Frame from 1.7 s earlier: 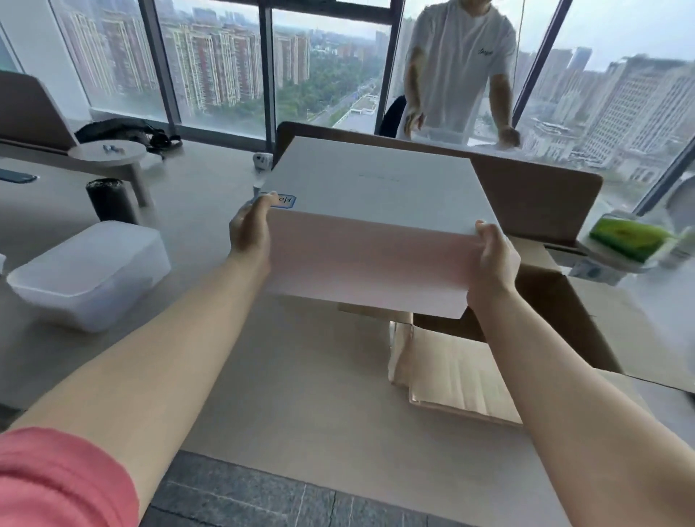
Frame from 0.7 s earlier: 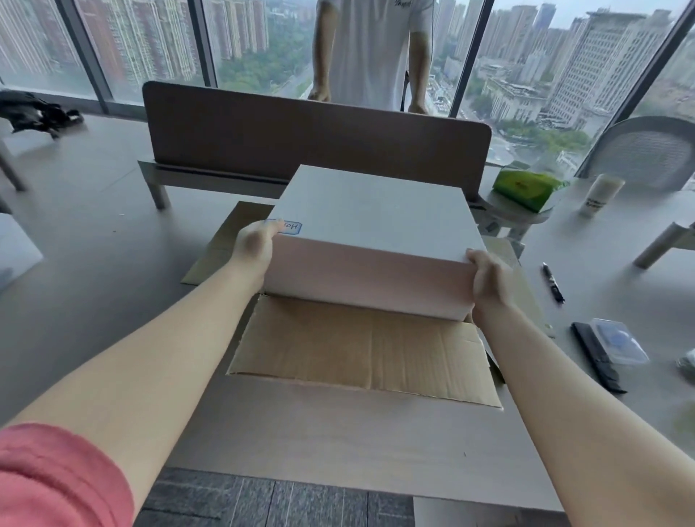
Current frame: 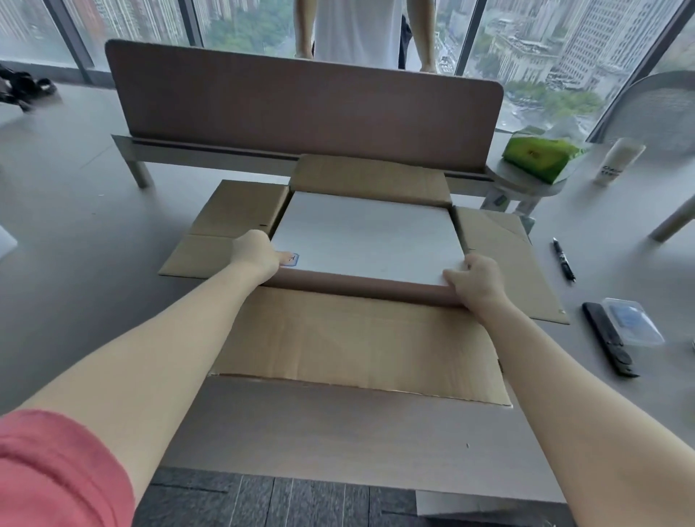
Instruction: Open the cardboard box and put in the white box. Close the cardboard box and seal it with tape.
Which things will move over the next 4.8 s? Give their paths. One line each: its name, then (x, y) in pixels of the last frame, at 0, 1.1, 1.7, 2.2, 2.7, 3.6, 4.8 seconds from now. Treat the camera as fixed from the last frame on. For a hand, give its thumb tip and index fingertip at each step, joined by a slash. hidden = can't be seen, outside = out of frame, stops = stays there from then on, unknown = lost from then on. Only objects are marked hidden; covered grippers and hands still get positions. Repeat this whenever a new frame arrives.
white box: (367, 241) (397, 279) stops
brown cardboard box: (364, 299) (375, 282) (387, 284) (363, 281) (364, 298) (368, 267) (370, 260)
left hand: (286, 251)/(265, 256) (315, 273)/(299, 248) (374, 303)/(350, 273) (379, 358)/(357, 283) (361, 312)/(352, 307) (340, 237)/(335, 235) (285, 130)/(281, 150)
right hand: (446, 271)/(452, 278) (415, 293)/(421, 282) (465, 317)/(503, 302) (457, 308)/(454, 293) (528, 317)/(513, 323) (445, 254)/(458, 244) (446, 164)/(448, 182)

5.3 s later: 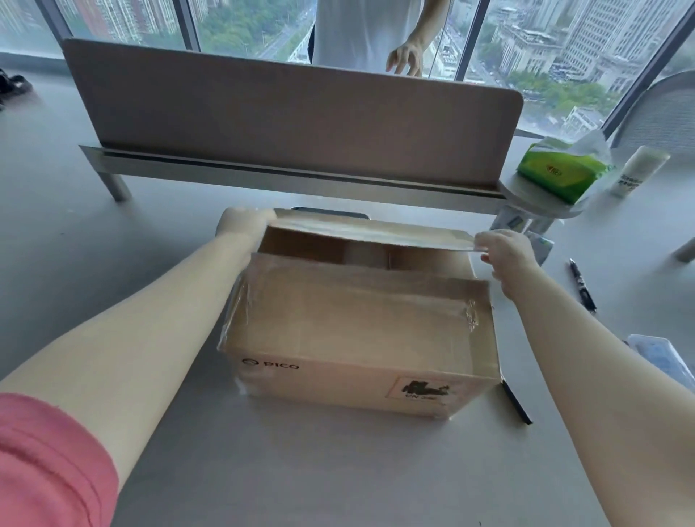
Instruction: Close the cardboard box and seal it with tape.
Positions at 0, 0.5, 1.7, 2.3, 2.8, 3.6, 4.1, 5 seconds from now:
brown cardboard box: (364, 315) (365, 311) (377, 330) stops
roll of clear packing tape: (508, 222) (508, 222) (505, 229) (501, 233) (498, 233) (509, 233) (525, 206) (372, 175)
left hand: (274, 220)/(269, 226) (271, 248)/(266, 226) (494, 199)/(495, 201) (515, 195)/(513, 199) (523, 189)/(520, 195) (529, 185)/(530, 189) (522, 165)/(532, 165) (342, 146)/(344, 141)
right hand: (473, 237)/(469, 233) (461, 260)/(460, 264) (514, 223)/(508, 230) (509, 219)/(511, 223) (514, 218)/(502, 228) (521, 215)/(517, 223) (527, 190)/(544, 202) (365, 157)/(376, 170)

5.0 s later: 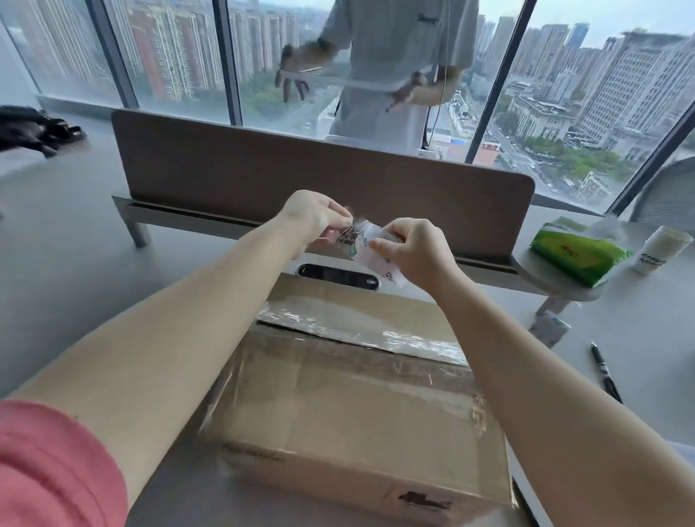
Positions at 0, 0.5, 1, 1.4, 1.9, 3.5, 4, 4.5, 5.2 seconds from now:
roll of clear packing tape: (377, 252) (310, 278) (316, 292) (306, 278) (316, 287) (338, 341) (343, 343) (332, 337) (352, 339)
left hand: (348, 224)/(351, 222) (273, 241)/(258, 251) (259, 241)/(242, 258) (246, 236)/(231, 245) (249, 254)/(231, 273) (256, 322)/(240, 341) (258, 324)/(259, 351) (245, 338)/(247, 350) (256, 308)/(264, 327)
right hand: (371, 237)/(381, 249) (286, 242)/(290, 242) (282, 255)/(314, 265) (296, 245)/(314, 258) (285, 244)/(302, 259) (300, 308)/(325, 309) (302, 299)/(320, 310) (323, 281)/(331, 301) (334, 290)/(370, 312)

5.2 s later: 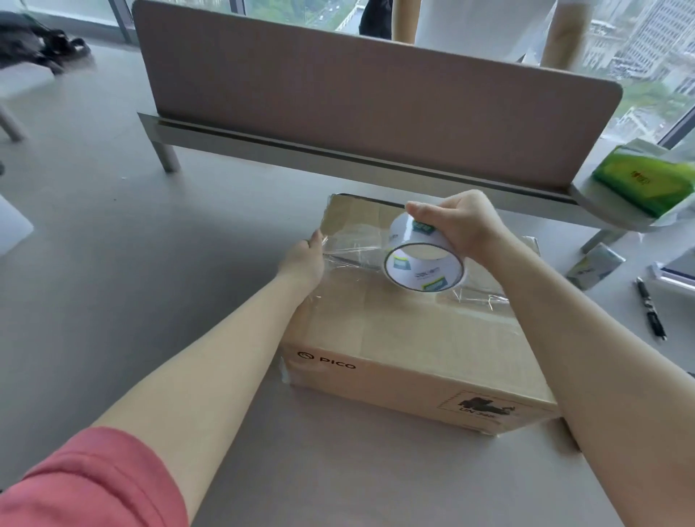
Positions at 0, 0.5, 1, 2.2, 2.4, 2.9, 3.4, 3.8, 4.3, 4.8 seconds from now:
brown cardboard box: (407, 321) (407, 321) (422, 318) (371, 300) (369, 301) (364, 298) (353, 293) (350, 291) (340, 274) (351, 287)
roll of clear packing tape: (424, 256) (456, 266) (505, 279) (483, 272) (516, 281) (522, 275) (546, 325) (527, 335) (500, 335) (507, 349)
left hand: (313, 228)/(317, 249) (358, 241)/(345, 220) (367, 259)/(355, 226) (362, 242)/(351, 213) (363, 245)/(353, 216) (410, 250)/(395, 225) (414, 259)/(396, 226) (436, 255)/(411, 222) (450, 270)/(434, 229) (478, 282)/(465, 258)
right hand: (403, 206)/(446, 227) (459, 222)/(451, 248) (481, 228)/(528, 246) (463, 224)/(514, 245) (474, 234)/(527, 249) (528, 239)/(522, 265) (522, 283)/(550, 304) (506, 295)/(544, 318) (496, 301)/(525, 321) (505, 315)/(533, 341)

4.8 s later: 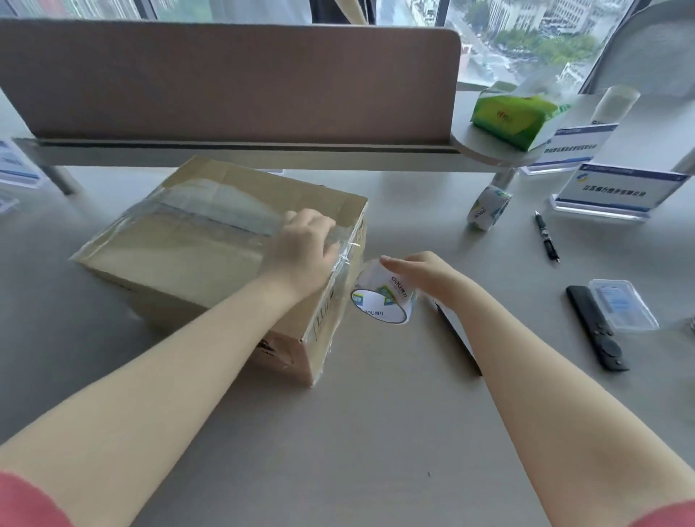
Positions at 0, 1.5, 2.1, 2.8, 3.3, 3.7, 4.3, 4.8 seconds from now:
roll of clear packing tape: (382, 293) (385, 299) (389, 296) (386, 296) (388, 296) (387, 297) (396, 320) (432, 297)
black utility knife: (458, 337) (443, 304) (402, 267) (386, 264) (391, 258) (389, 250) (462, 346) (455, 356)
left hand: (334, 235)/(328, 216) (381, 295)/(350, 291) (389, 292)/(365, 279) (388, 290)/(361, 276) (387, 292)/(364, 277) (389, 295)/(370, 279) (393, 311)/(385, 283) (425, 284)/(432, 253)
right hand: (377, 263)/(401, 281) (454, 323)/(454, 314) (411, 260)/(398, 258) (396, 251)/(385, 250) (400, 245)/(394, 248) (397, 239)/(396, 239) (455, 344)/(463, 345) (437, 260)/(436, 259)

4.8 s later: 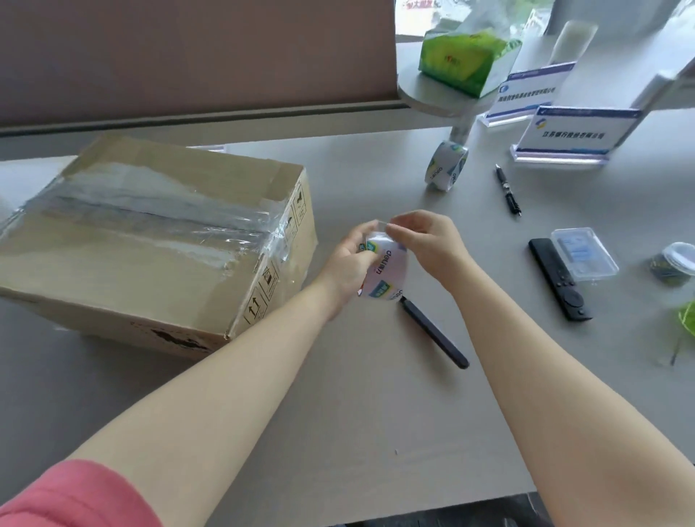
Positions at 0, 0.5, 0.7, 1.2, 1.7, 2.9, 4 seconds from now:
roll of clear packing tape: (382, 267) (405, 172) (412, 158) (412, 148) (416, 148) (417, 139) (417, 139)
left hand: (374, 253)/(381, 219) (400, 163)/(396, 162) (410, 146)/(397, 154) (416, 119)/(402, 130) (420, 125)/(416, 133) (250, 198)/(246, 184) (204, 202)/(231, 204)
right hand: (385, 226)/(386, 225) (424, 131)/(423, 141) (431, 114)/(431, 122) (433, 85)/(433, 90) (431, 94)/(445, 84) (310, 210)/(305, 236) (293, 266)/(291, 274)

